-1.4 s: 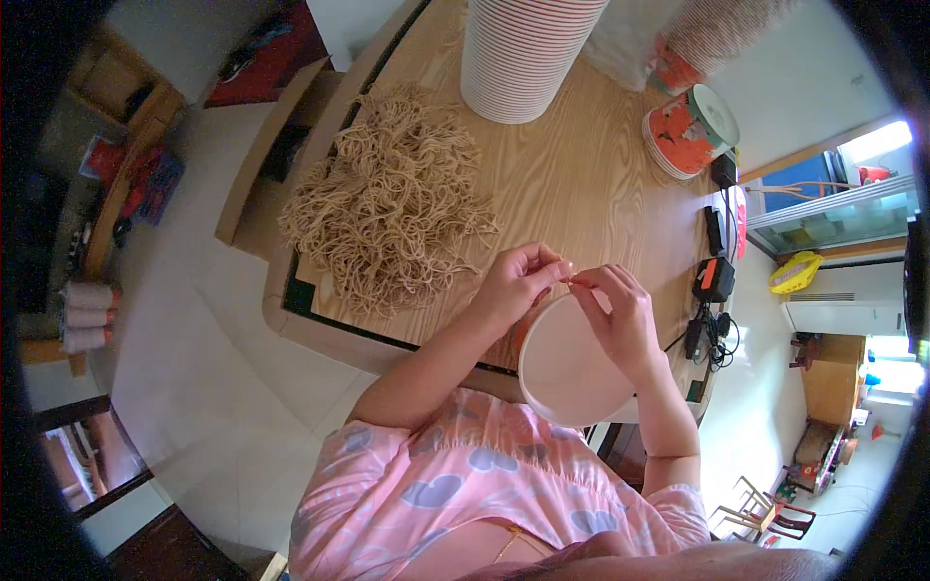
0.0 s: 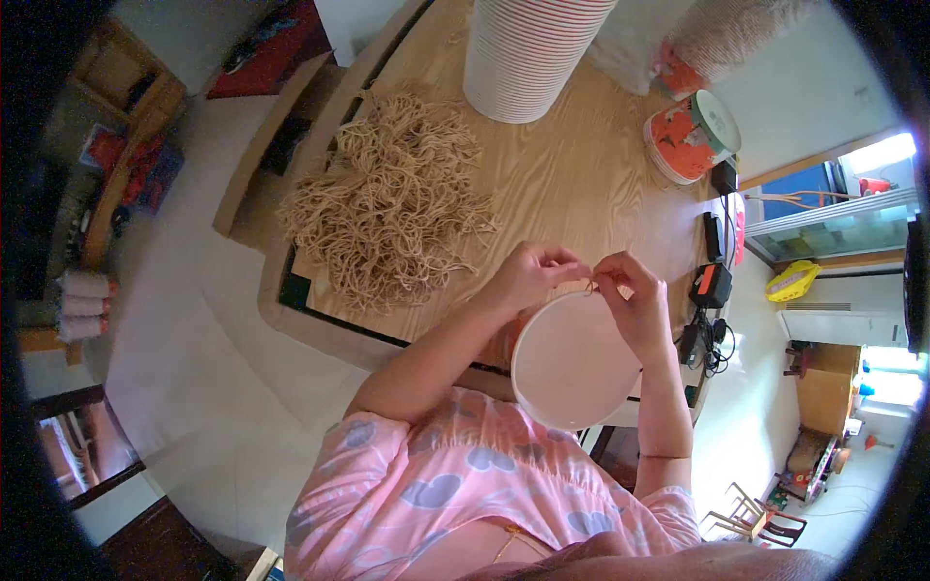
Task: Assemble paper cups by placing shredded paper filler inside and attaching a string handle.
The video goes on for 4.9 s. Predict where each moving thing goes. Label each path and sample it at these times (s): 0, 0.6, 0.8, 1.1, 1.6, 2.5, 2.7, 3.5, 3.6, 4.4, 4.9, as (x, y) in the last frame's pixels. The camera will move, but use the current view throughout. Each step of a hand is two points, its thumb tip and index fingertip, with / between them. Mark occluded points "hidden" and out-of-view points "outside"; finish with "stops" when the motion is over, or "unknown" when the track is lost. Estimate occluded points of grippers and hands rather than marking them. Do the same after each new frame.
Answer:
left hand: (584, 268)/(582, 270) (592, 274)/(593, 274) (593, 278)/(592, 281) (593, 279)/(593, 280) (591, 280)/(588, 278) (591, 267)/(590, 271) (590, 273)/(591, 277) (583, 259)/(586, 262) (582, 251)/(583, 255) (579, 239)/(574, 242) (584, 247)/(582, 249)

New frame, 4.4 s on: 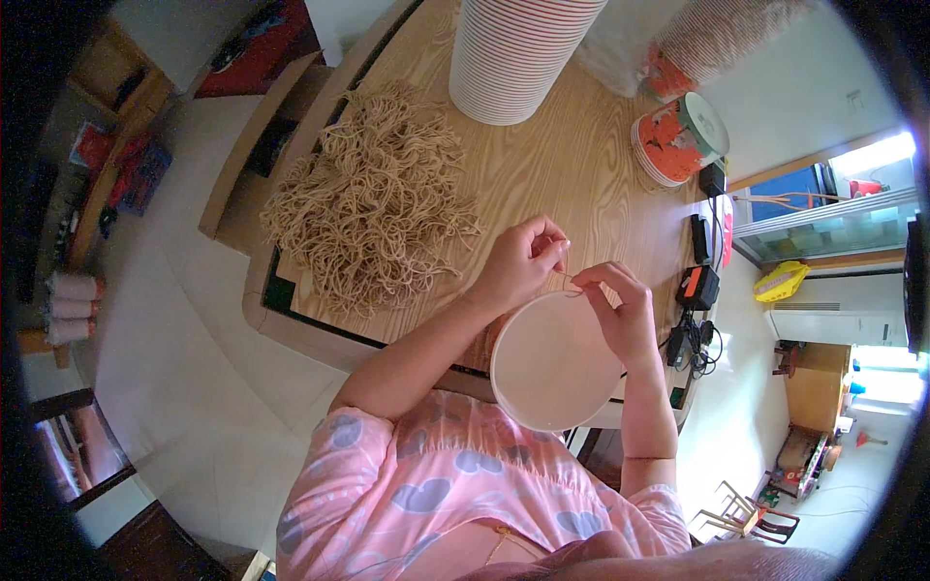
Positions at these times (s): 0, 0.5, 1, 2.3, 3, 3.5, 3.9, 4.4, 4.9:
short piece of tan twine: (567, 279) (567, 275) (584, 283) stops
left hand: (564, 243)/(560, 245) (569, 250)/(567, 252) (578, 271)/(576, 270) (579, 278)/(575, 278) (579, 273)/(579, 272) (579, 275)/(579, 275) stops
right hand: (586, 288)/(581, 281) (577, 284)/(576, 275) (591, 286)/(593, 279) (590, 281)/(592, 279) (587, 284)/(589, 280) (593, 281)/(597, 276) (591, 286)/(591, 283) (592, 286)/(593, 281) (596, 285)/(599, 274)

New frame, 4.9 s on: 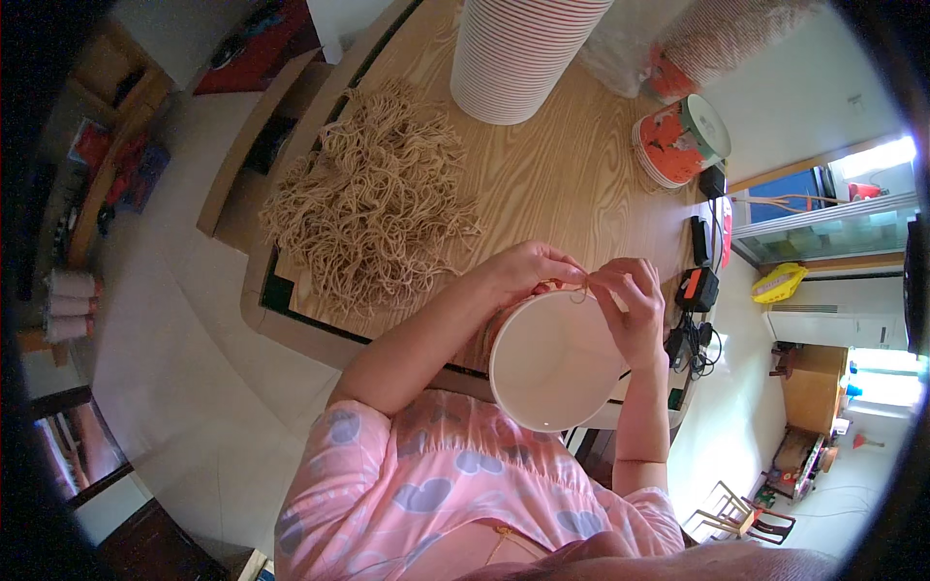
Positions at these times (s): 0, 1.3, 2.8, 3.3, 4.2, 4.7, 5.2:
orange paper cup with white interior: (557, 360) (545, 367) (537, 390) stops
short piece of tan twine: (584, 286) (571, 287) (554, 304) (555, 306) (544, 308) stops
left hand: (581, 277)/(585, 281) (571, 289)/(565, 286) (547, 298)/(545, 297) (547, 301)/(547, 295) (535, 294)/(533, 289) (537, 312)/(540, 303) (531, 305)/(530, 300)
right hand: (597, 287)/(600, 276) (580, 290)/(582, 280) (557, 316)/(571, 302) (560, 317)/(572, 305) (561, 318)/(561, 312) stops

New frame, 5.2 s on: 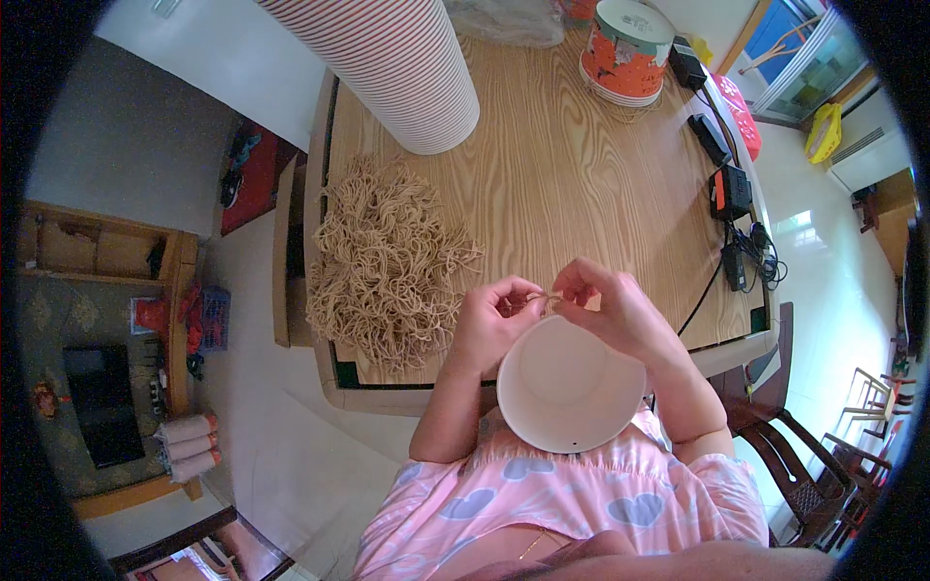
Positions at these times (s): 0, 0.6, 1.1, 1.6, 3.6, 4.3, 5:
short piece of tan twine: (549, 298) (553, 288) (552, 293) (554, 285) (556, 285) (529, 289) (545, 350)
left hand: (541, 301)/(539, 297) (540, 280)/(544, 275) (537, 274)/(537, 282) (541, 271)/(539, 270) (541, 264)/(540, 262) (498, 263)/(496, 262) (526, 345)/(527, 334)
right hand: (561, 301)/(566, 296) (554, 294)/(556, 295) (559, 294)/(561, 299) (555, 281)/(551, 293) (554, 275)/(554, 281) (564, 304)/(568, 303) (605, 370)/(602, 355)

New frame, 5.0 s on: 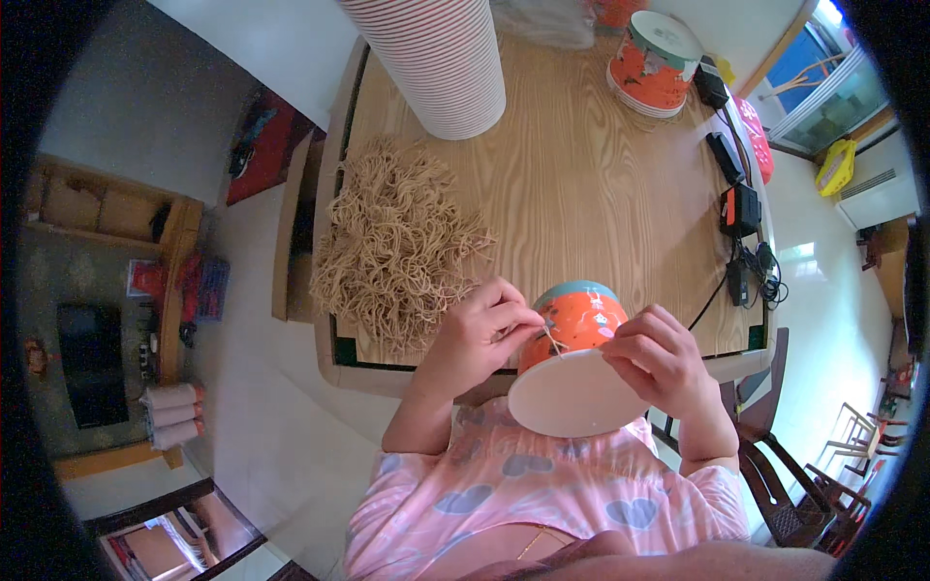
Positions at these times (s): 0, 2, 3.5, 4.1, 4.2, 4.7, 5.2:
orange paper cup with white interior: (578, 357) (585, 356) (582, 354) (583, 352) (583, 353) (586, 347) (576, 301)
short piece of tan twine: (552, 340) (576, 376) (578, 370) (578, 365) (578, 365) (559, 297) (552, 294)
left hand: (534, 333)/(536, 322) (555, 379)/(560, 369) (564, 369)/(571, 357) (562, 360)/(566, 351) (563, 359)/(566, 350) (535, 307)/(530, 301) (523, 296)/(524, 287)
right hand: (611, 364)/(610, 348) (603, 377)/(599, 362) (603, 399)/(589, 369) (602, 386)/(592, 362) (601, 385)/(590, 363) (633, 324)/(601, 293) (618, 356)/(629, 355)

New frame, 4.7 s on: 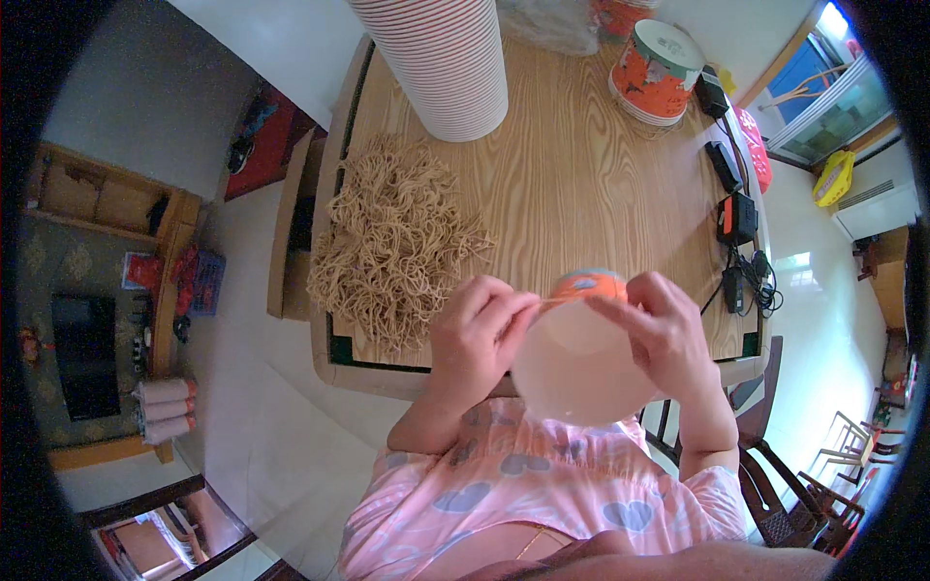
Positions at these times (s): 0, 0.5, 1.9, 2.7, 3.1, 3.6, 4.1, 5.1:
orange paper cup with white interior: (584, 350) (576, 305) (576, 305) (576, 305) (565, 321) (553, 326) stops
short piece of tan twine: (558, 301) (551, 298) (587, 352) (595, 325) (586, 336) (587, 332) (573, 323) (572, 329)
left hand: (534, 310)/(529, 304) (522, 299)/(523, 290) (569, 334)/(593, 293) (565, 332)/(566, 331) (565, 338)/(577, 305) (573, 342)/(578, 326) (559, 328)/(557, 326) (563, 332)/(562, 329)
right hand: (630, 329)/(599, 298) (615, 361)/(625, 360) (599, 370)/(599, 357) (614, 327)/(621, 317) (593, 348)/(601, 340) (590, 339)/(597, 337) (580, 344)/(593, 330) (577, 344)/(591, 324)

